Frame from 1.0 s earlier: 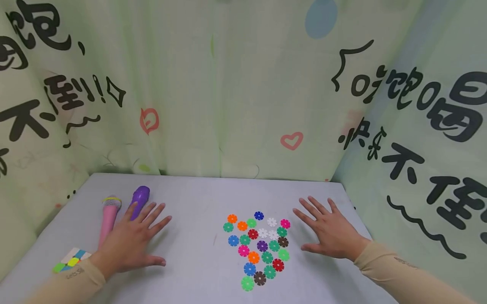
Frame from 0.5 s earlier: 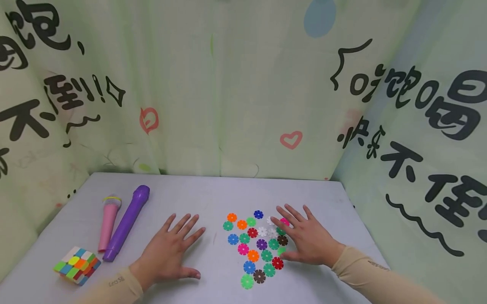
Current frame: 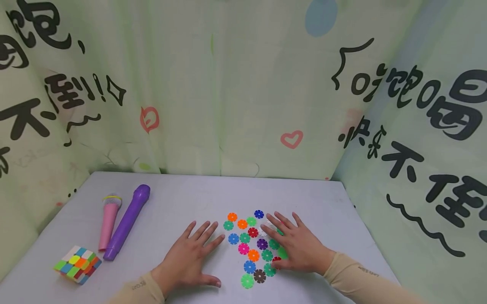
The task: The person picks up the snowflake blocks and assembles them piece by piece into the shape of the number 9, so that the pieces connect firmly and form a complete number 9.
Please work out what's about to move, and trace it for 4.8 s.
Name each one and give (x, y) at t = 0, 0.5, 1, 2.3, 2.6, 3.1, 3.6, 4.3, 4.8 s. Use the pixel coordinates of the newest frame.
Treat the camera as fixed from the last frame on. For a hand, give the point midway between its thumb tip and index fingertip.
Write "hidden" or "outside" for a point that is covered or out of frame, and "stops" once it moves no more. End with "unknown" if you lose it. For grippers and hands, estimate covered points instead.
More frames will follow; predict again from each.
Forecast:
light green snowflake block: (247, 281) (247, 281) (247, 281) (247, 281) (247, 281) (248, 282) (247, 283) (231, 254) (222, 243)
brown snowflake block: (259, 276) (259, 276) (259, 276) (259, 276) (259, 276) (260, 277) (259, 277) (255, 257) (234, 242)
left hand: (230, 256) (242, 265) (248, 271) (255, 280) (255, 281) (255, 280) (255, 280) (241, 257) (229, 245)

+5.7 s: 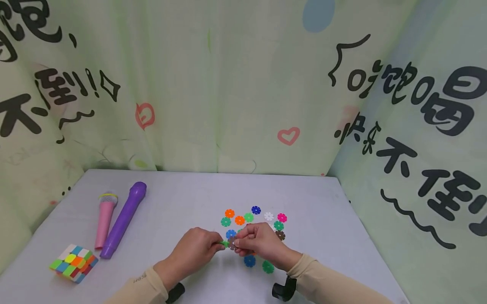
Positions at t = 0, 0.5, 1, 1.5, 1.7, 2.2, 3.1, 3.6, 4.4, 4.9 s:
light green snowflake block: (224, 244) (222, 240) (219, 241) (210, 240) (210, 240) (210, 242) (214, 242) (212, 233) hidden hidden
brown snowflake block: (231, 243) (230, 242) (228, 240) (220, 239) (220, 240) (220, 242) (223, 242) (221, 233) (203, 234) (199, 235)
blue snowflake block: (250, 261) (250, 261) (250, 261) (250, 261) (250, 261) (251, 261) (232, 240) (230, 234) (213, 233) (209, 231)
left hand: (231, 245) (232, 241) (237, 240) (229, 240) (228, 241) (228, 243) (233, 243) (234, 233) (220, 235) (218, 234)
right hand: (242, 239) (240, 237) (238, 237) (256, 247) (257, 256) (256, 258) (243, 241) (241, 235) (259, 248) (272, 264)

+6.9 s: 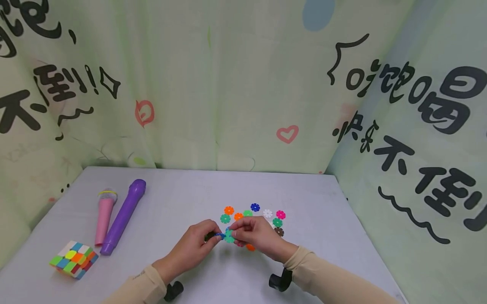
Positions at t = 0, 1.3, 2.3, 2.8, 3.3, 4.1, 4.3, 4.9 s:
teal green snowflake block: (229, 236) (230, 234) (221, 234) (220, 234) (220, 235) (220, 233) (221, 233) (218, 229)
red snowflake block: (275, 255) (275, 255) (275, 255) (274, 252) (266, 247) (230, 234) (229, 234) (227, 231)
right hand: (238, 230) (241, 229) (262, 238) (278, 252) (272, 244) (239, 235) stops

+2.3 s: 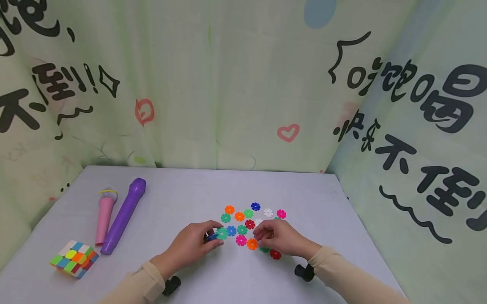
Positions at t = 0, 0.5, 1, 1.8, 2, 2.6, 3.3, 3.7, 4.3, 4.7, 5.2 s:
blue snowflake block: (212, 237) (211, 237) (211, 238) (212, 236) (212, 236) (211, 234) (210, 253) (208, 253) stops
teal green snowflake block: (221, 234) (220, 234) (221, 234) (221, 233) (221, 233) (218, 229) (214, 236) (209, 235) stops
red snowflake block: (275, 253) (274, 252) (267, 246) (231, 233) (230, 234) (228, 231) (225, 235) (220, 235) (217, 236) (216, 233) (219, 236)
teal green snowflake block: (264, 248) (264, 248) (264, 248) (264, 248) (264, 248) (264, 248) (264, 248) (264, 248) (264, 246) (262, 244) (229, 236)
right hand: (262, 238) (279, 251) (273, 244) (240, 234) (239, 235) (239, 232) (236, 233) (260, 238) (269, 246) (268, 242) (239, 232)

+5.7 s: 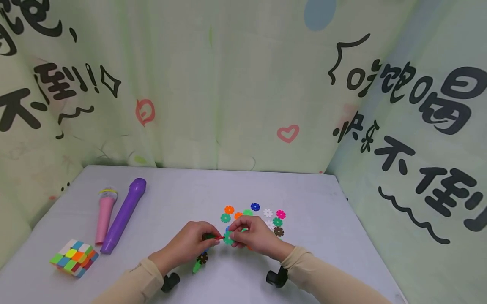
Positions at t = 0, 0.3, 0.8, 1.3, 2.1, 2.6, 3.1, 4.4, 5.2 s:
light green snowflake block: (196, 268) (197, 268) (196, 269) (191, 268) (194, 276) (194, 276) (199, 276) (200, 278) (208, 282)
brown snowflake block: (202, 258) (202, 258) (203, 260) (199, 260) (198, 265) (197, 265) (201, 265) (203, 267) (207, 270)
red snowflake block: (220, 237) (219, 238) (220, 240) (216, 236) (209, 238) (208, 238) hidden hidden hidden
teal green snowflake block: (228, 237) (229, 238) (228, 240) (225, 236) (218, 235) (217, 235) (219, 233) (220, 234) (216, 234)
orange snowflake block: (251, 245) (251, 245) (251, 245) (251, 245) (251, 244) (252, 243) (239, 236) (229, 234) (225, 232)
right hand: (237, 232) (237, 234) (236, 234) (237, 230) (259, 240) (259, 242) (247, 235) (239, 235) (237, 230)

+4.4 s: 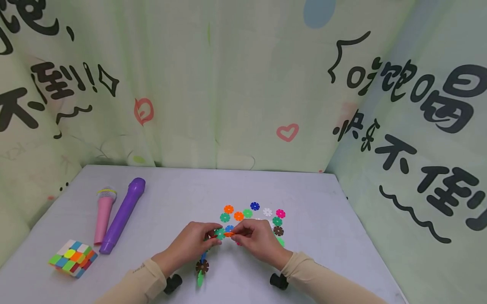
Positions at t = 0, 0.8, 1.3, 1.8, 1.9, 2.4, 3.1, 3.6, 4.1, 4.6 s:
light green snowflake block: (200, 279) (208, 282) (211, 283) (207, 285) (206, 285) (205, 285) (207, 287) (212, 287) (209, 287) (207, 290)
brown snowflake block: (202, 267) (206, 270) (208, 271) (204, 272) (204, 272) (203, 272) (205, 274) (209, 274) (207, 275) (205, 277)
blue snowflake block: (203, 257) (205, 261) (204, 261) (201, 263) (201, 263) (201, 262) (202, 265) (206, 265) (204, 265) (203, 268)
teal green snowflake block: (220, 234) (216, 234) (211, 235) (207, 235) (207, 235) (207, 235) hidden hidden hidden hidden
orange snowflake block: (228, 234) (225, 232) (219, 231) (217, 233) (217, 232) (217, 233) (220, 234) (221, 235) stops
light green snowflake block: (281, 241) (281, 241) (281, 241) (279, 242) (279, 243) (248, 234) (229, 234) stops
right hand: (238, 235) (237, 230) (275, 233) (285, 241) (285, 240) (256, 231) (237, 229) (240, 228) (241, 228) (238, 232)

